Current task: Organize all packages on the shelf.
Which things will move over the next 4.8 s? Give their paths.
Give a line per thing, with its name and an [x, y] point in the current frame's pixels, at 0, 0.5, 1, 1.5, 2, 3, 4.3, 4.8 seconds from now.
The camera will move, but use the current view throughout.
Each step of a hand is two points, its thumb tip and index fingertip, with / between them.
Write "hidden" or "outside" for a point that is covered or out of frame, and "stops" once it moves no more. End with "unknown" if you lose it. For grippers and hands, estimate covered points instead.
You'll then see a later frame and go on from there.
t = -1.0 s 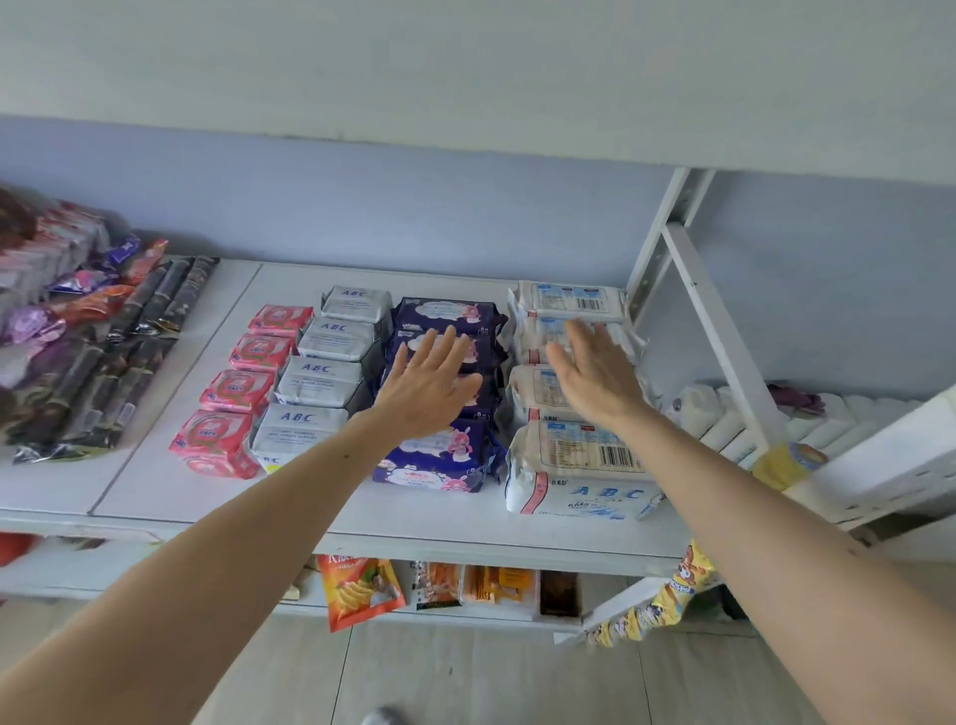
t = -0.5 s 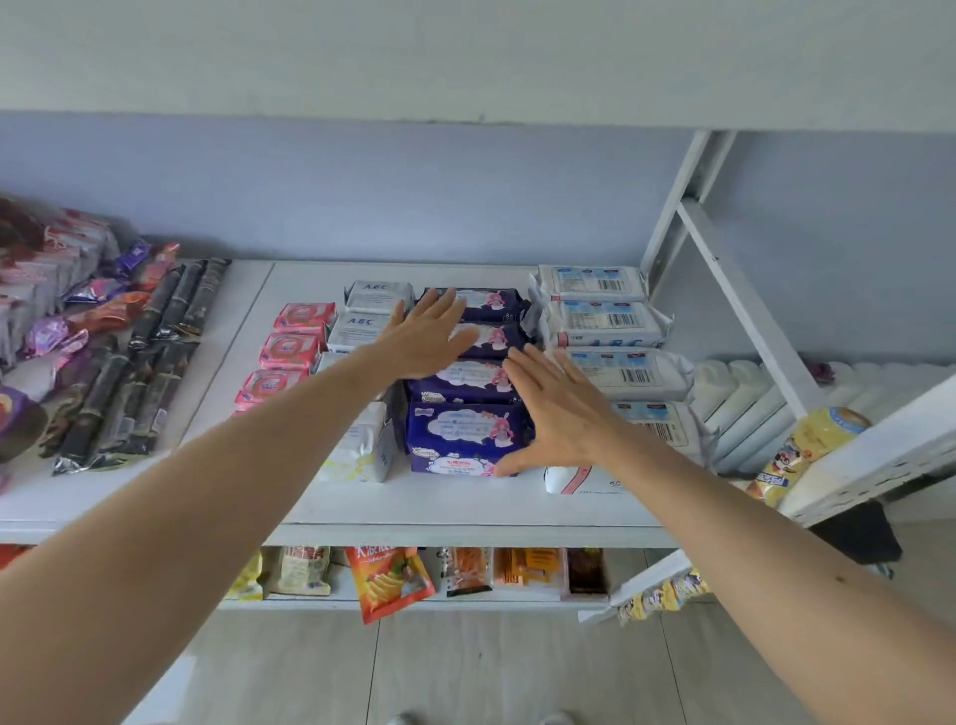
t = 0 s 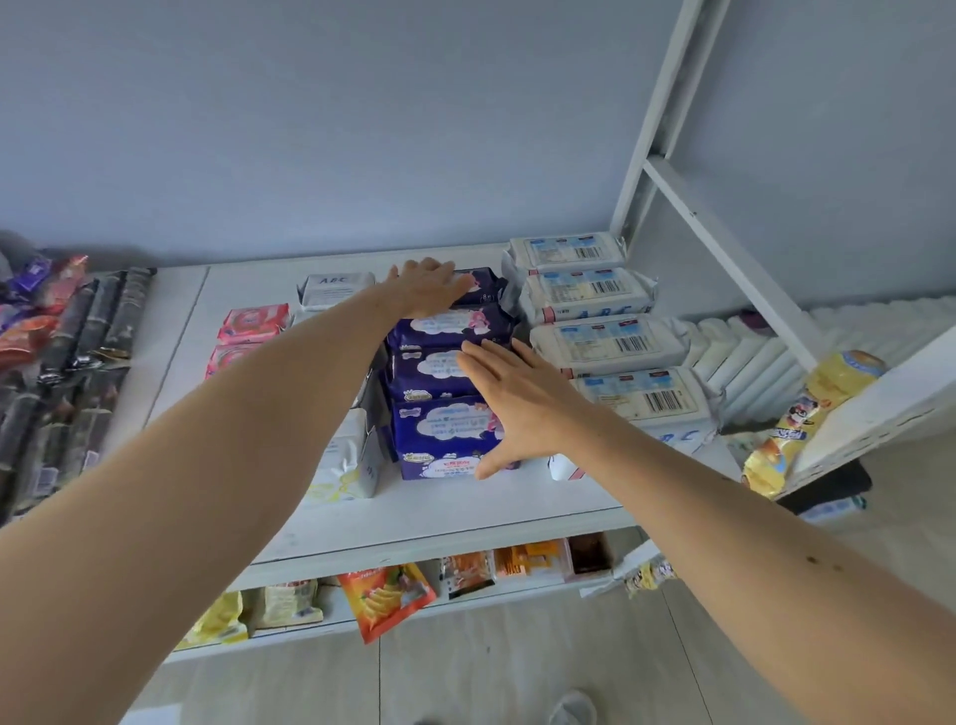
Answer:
row of dark purple pad packs: [451, 374] [451, 391] [452, 393] [458, 385] stops
row of small white ABC packs: [347, 419] [347, 419] [347, 419] [347, 419] [311, 388] [312, 407] [316, 395] [316, 395]
row of small pink packs: [239, 356] [239, 356] [239, 356] [239, 356] [239, 356] [239, 356] [196, 419] [192, 434]
left hand: [466, 283]/[449, 274] [474, 299]/[454, 291] [471, 302]/[454, 285] [358, 282]/[336, 266] [359, 299]/[353, 273] [358, 314]/[347, 286] [260, 321]/[264, 321] [255, 336]/[259, 331]
right hand: [471, 473]/[458, 347] [480, 488]/[466, 364] [483, 495]/[467, 364] [379, 505]/[365, 365] [320, 503]/[318, 372] [335, 509]/[321, 389] [213, 516]/[211, 417] [214, 537]/[211, 436]

